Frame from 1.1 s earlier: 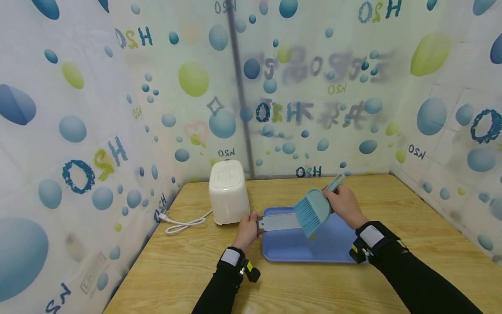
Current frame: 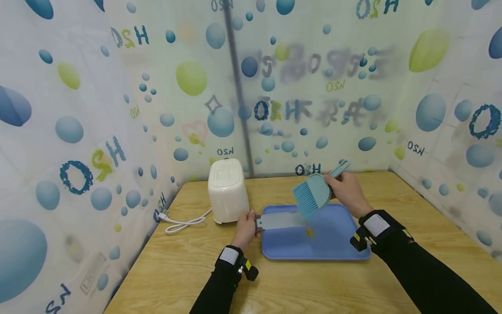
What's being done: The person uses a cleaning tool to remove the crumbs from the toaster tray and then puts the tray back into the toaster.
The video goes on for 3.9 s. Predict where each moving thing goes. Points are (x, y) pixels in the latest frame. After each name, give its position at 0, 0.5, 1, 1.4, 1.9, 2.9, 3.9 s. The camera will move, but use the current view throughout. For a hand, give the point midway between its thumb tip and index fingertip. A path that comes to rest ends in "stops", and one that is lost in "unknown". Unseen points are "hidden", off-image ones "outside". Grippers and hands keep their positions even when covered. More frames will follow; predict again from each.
light blue hand brush: (317, 192) (289, 191) (280, 205) (283, 208) (290, 209) (305, 208) (318, 207)
metal toaster crumb tray: (282, 221) (285, 222) (287, 223) (289, 223) (291, 226) (279, 225) (281, 225)
right hand: (331, 175) (301, 176) (292, 191) (296, 193) (303, 195) (317, 192) (331, 190)

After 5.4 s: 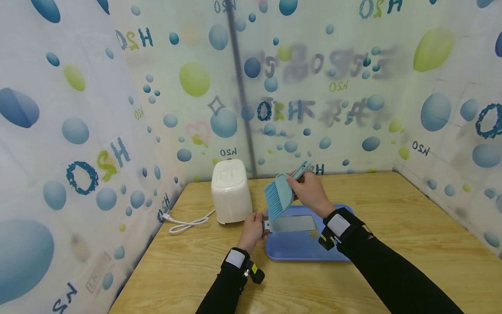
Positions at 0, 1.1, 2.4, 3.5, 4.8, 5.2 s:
light blue hand brush: (283, 192) (288, 205) (301, 208) (316, 205) (322, 192) (298, 189)
metal toaster crumb tray: (290, 223) (293, 223) (280, 226) (286, 225) stops
right hand: (294, 178) (300, 190) (314, 193) (331, 189) (336, 175) (311, 176)

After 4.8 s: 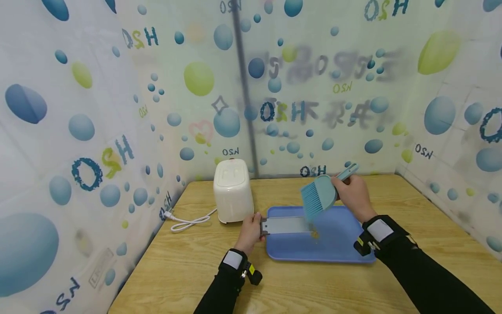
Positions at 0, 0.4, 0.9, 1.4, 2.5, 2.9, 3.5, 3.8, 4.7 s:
light blue hand brush: (324, 193) (300, 190) (284, 200) (285, 207) (296, 208) (302, 208) (311, 209) (317, 209) (330, 205)
right hand: (338, 177) (313, 177) (295, 186) (297, 193) (308, 193) (314, 193) (324, 193) (330, 194) (345, 190)

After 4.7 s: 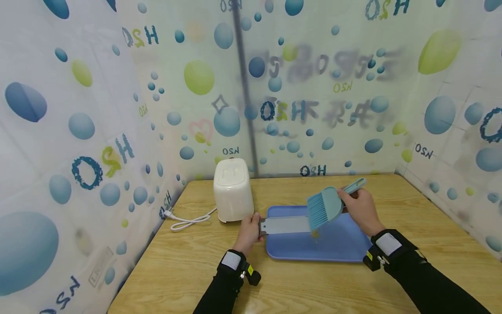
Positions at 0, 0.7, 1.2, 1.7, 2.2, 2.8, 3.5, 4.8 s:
light blue hand brush: (330, 204) (302, 187) (281, 201) (282, 208) (283, 209) (285, 210) (290, 211) (305, 211)
right hand: (345, 189) (315, 174) (291, 188) (293, 194) (295, 196) (299, 197) (304, 198) (319, 197)

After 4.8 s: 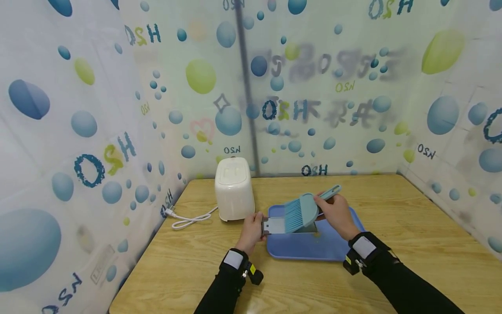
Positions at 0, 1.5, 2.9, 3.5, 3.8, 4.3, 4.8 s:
light blue hand brush: (307, 210) (326, 210) (313, 191) (283, 202) (285, 208) (287, 207) (291, 208)
metal toaster crumb tray: (282, 226) (287, 226) (287, 225) (290, 225) stops
right hand: (321, 196) (341, 195) (327, 179) (295, 189) (297, 196) (300, 195) (303, 195)

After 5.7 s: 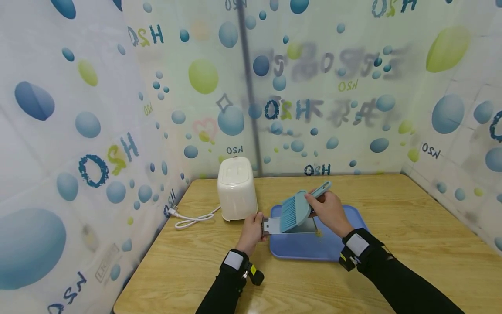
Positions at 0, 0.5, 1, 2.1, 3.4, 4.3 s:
light blue hand brush: (300, 208) (303, 208) (307, 208) (321, 208) (328, 211) (321, 192)
metal toaster crumb tray: (295, 229) (280, 226) (282, 225) (287, 225) stops
right hand: (312, 195) (315, 194) (318, 195) (334, 196) (340, 200) (334, 176)

